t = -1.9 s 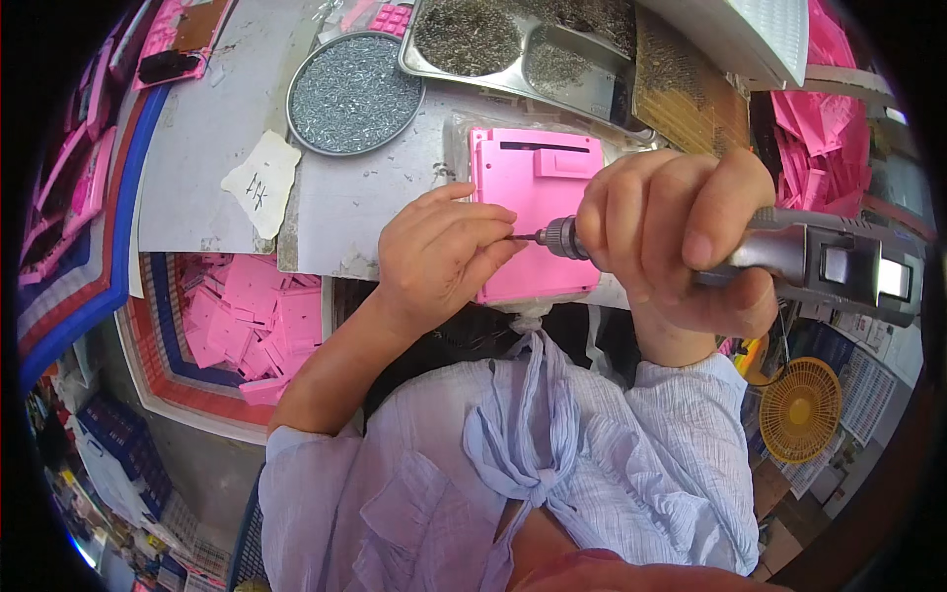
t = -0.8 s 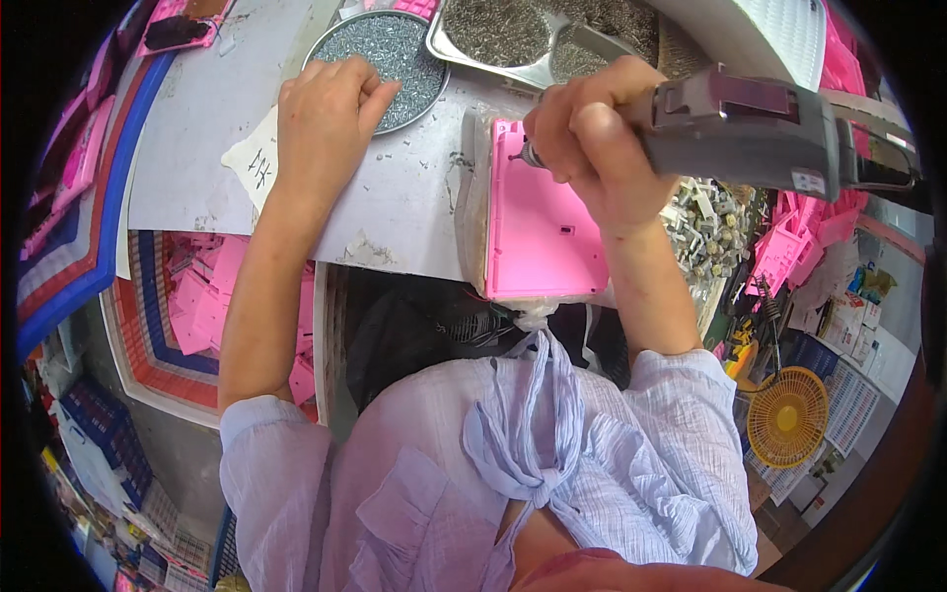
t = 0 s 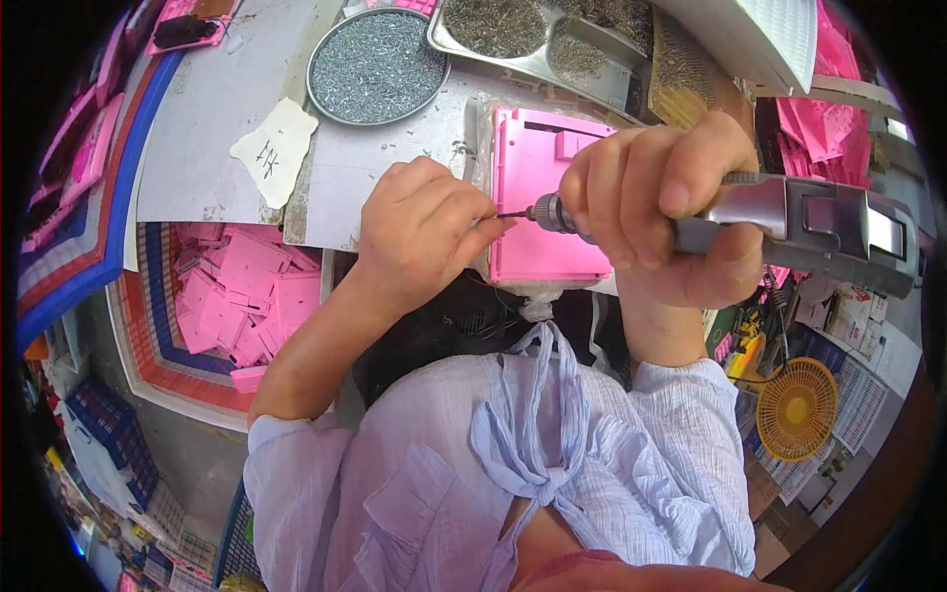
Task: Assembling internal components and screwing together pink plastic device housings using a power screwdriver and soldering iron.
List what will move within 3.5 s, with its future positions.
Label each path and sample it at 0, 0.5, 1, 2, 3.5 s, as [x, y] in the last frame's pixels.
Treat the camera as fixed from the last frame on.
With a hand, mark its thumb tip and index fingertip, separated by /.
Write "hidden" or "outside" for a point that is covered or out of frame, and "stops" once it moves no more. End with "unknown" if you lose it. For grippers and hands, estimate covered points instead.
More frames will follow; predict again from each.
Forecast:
grey power screwdriver: [755, 225] [735, 255] [703, 265] [651, 381] [846, 269]
closed pink plastic housing: [550, 192] [550, 192] [550, 192] [565, 193] [206, 289]
left hand: [498, 224]/[486, 210] [451, 193]/[423, 200] [489, 247]/[476, 239] [488, 255]/[532, 229] [200, 315]/[196, 321]
right hand: [782, 253]/[679, 191] [633, 265]/[608, 215] [547, 285]/[553, 239] [530, 368]/[541, 328] [839, 253]/[816, 222]

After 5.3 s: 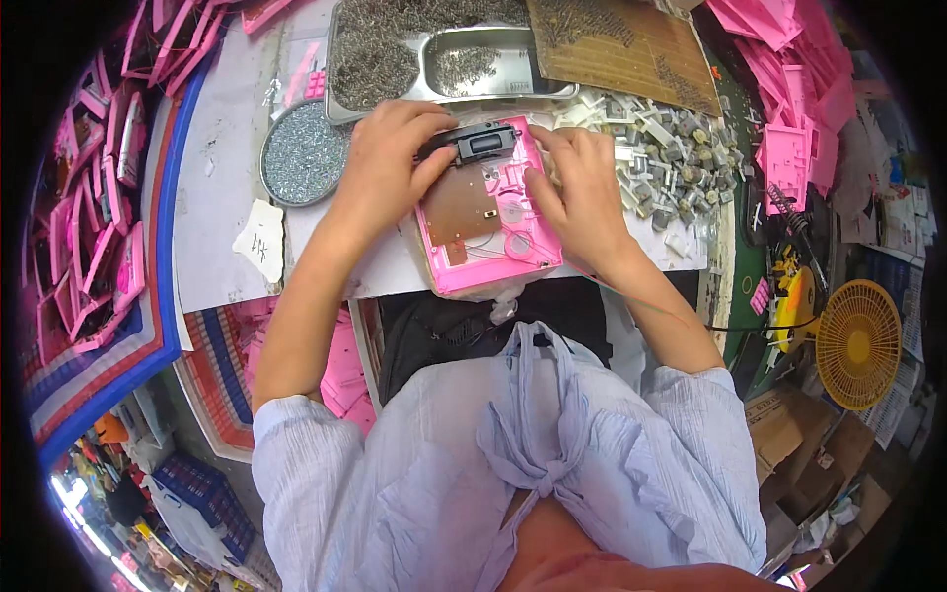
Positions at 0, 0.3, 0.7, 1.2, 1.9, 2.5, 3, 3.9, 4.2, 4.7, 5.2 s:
left hand: [450, 152]/[447, 119] [438, 194]/[435, 174] [455, 211]/[453, 200] [457, 214]/[457, 203] [427, 386]/[410, 366] [403, 482]/[397, 476] [404, 332]/[399, 309] [459, 339]/[457, 318] [457, 306]/[449, 290] [444, 306]/[436, 290] [445, 296]/[436, 282]
right hand: [534, 169]/[536, 124] [508, 181]/[510, 169] [488, 175]/[496, 175] [493, 169]/[497, 169] [540, 180]/[538, 165] [478, 138]/[475, 121] [552, 291]/[556, 260] [467, 301]/[465, 276] [558, 192]/[553, 165] unknown

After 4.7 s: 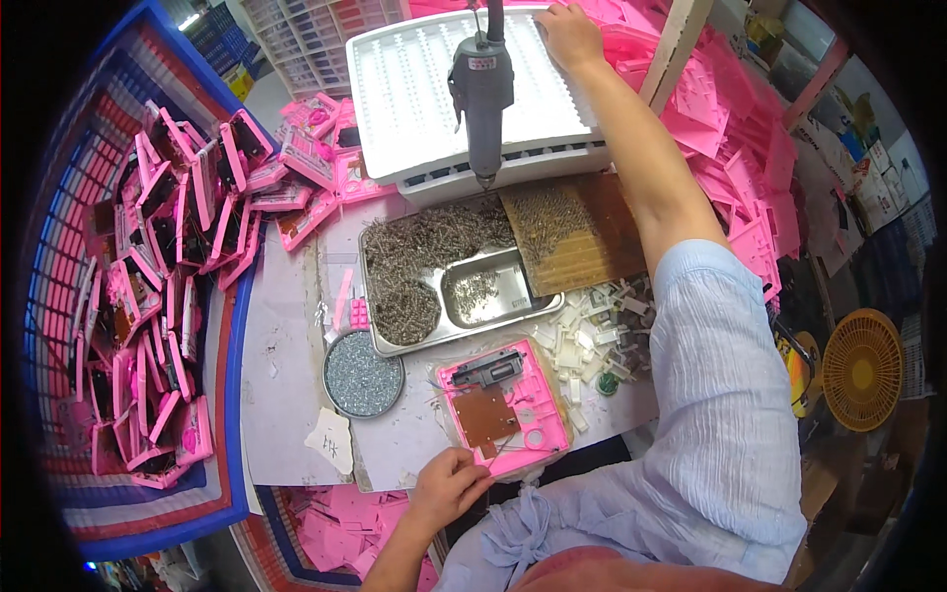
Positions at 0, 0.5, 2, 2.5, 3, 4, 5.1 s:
white plastic latch piece: hidden hidden [616, 313] [578, 399] [549, 436] [533, 409] [537, 408]
left hand: [490, 482]/[482, 471] [490, 475]/[481, 466] [517, 292]/[508, 286] [527, 402]/[534, 393] [524, 433]/[536, 433] [502, 406]/[498, 403] [504, 411]/[499, 410]
right hand: [545, 23]/[544, 22] outside [612, 315]/[624, 307] [587, 405]/[580, 379] [568, 441]/[557, 426] [557, 410]/[544, 396] [604, 350]/[603, 336]

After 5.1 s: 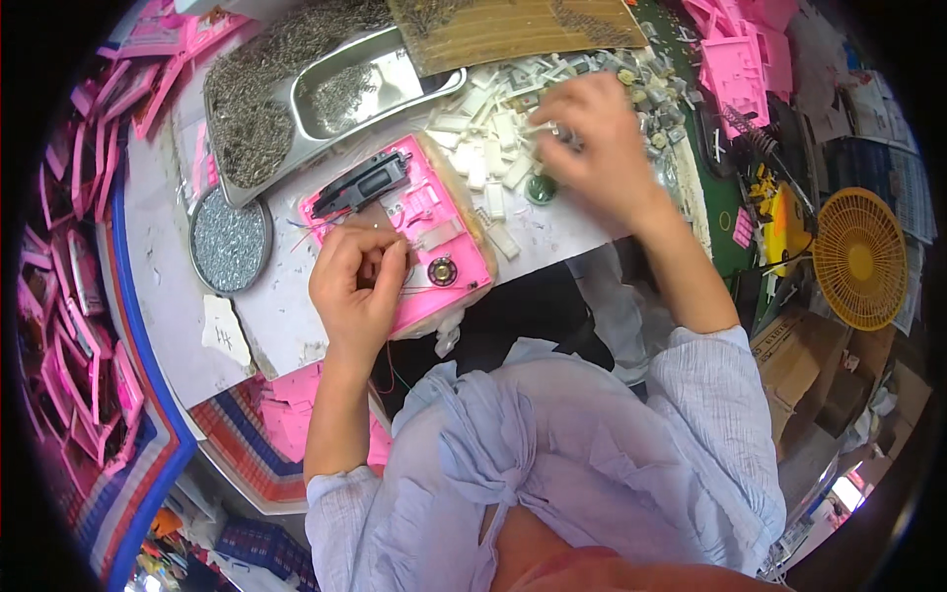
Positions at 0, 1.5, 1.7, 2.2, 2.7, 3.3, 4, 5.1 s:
grey plastic button piece: [564, 135] [603, 164] [595, 167] [604, 182] [553, 186] [486, 268] [488, 288] [472, 277]
left hand: [399, 244]/[391, 243] [541, 10]/[538, 2] [539, 8]/[535, 3] outside [452, 203]/[453, 186] [464, 301]/[443, 278] [452, 306]/[443, 302] [436, 293]/[422, 288]
right hand: [537, 149]/[533, 130] [618, 180]/[610, 162] [612, 186]/[612, 175] [612, 196]/[605, 151] [563, 197]/[545, 168] [496, 293]/[461, 239] [479, 298]/[451, 266] [493, 287]/[475, 265]

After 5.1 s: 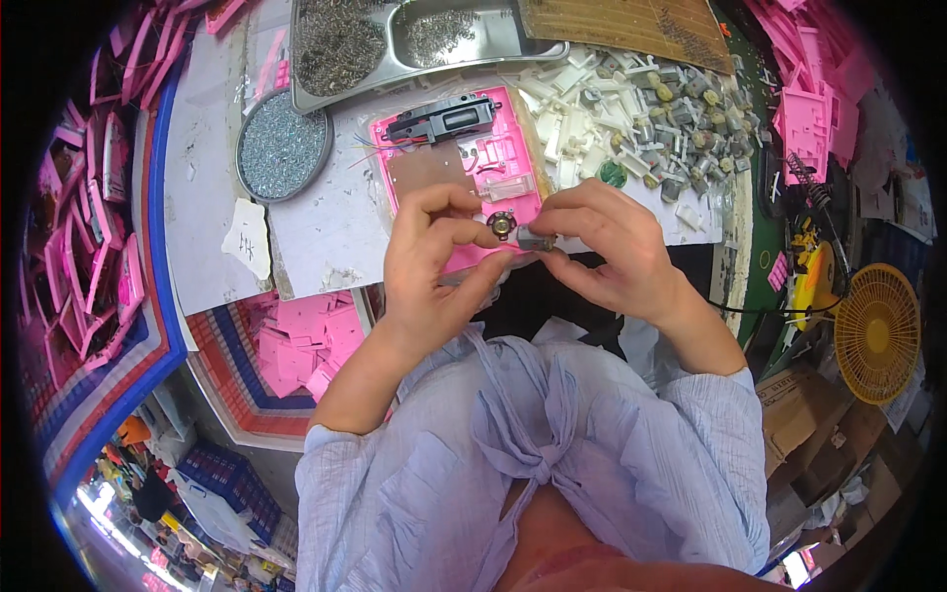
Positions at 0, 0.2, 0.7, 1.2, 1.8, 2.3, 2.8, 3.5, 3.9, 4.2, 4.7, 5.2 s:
grey plastic button piece: [534, 237] [548, 228] [625, 215] [632, 224] [643, 210] [666, 212] [679, 197] [626, 190] [626, 197] [634, 202] [639, 202] [633, 183]
left hand: [491, 245]/[481, 234] [448, 205]/[438, 192] [437, 172]/[434, 166] [500, 65]/[499, 55] outside outside outside outside outside [645, 1]/outside [650, 13]/[640, 5] outside
right hand: [550, 253]/[543, 224] [558, 243]/[555, 215] [628, 236]/[629, 194] [628, 239]/[632, 198] [629, 231]/[629, 188] [652, 231]/[649, 189] [662, 214]/[667, 168] [626, 212]/[619, 171] [630, 217]/[623, 175] [634, 224]/[627, 181] [638, 223]/[632, 182] [642, 202]/[636, 167]

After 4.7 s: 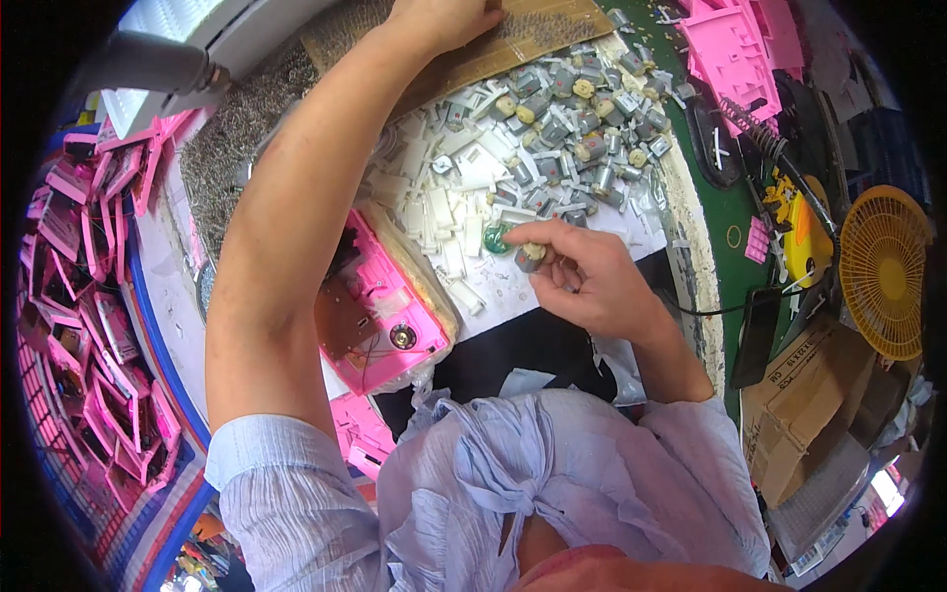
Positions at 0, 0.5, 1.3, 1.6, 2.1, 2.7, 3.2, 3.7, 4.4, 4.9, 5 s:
grey plastic button piece: [531, 258] [524, 234] [518, 224] [444, 327] [433, 344] [429, 363] [407, 358] [395, 250] [384, 258] stops
left hand: [489, 15]/[477, 11] outside [410, 368]/[409, 361] [438, 359]/[412, 335] [429, 369]/[400, 349] [411, 372]/[396, 369] [399, 371]/[384, 365] [325, 306]/[299, 296] [337, 315]/[325, 313] stops
right hand: [540, 278]/[514, 240] [543, 248]/[521, 215] [526, 254]/[505, 207] [460, 339]/[431, 295] [450, 362]/[421, 313] [444, 366]/[414, 358] [433, 359]/[403, 358] [413, 264]/[387, 234] [402, 260]/[382, 243] unknown

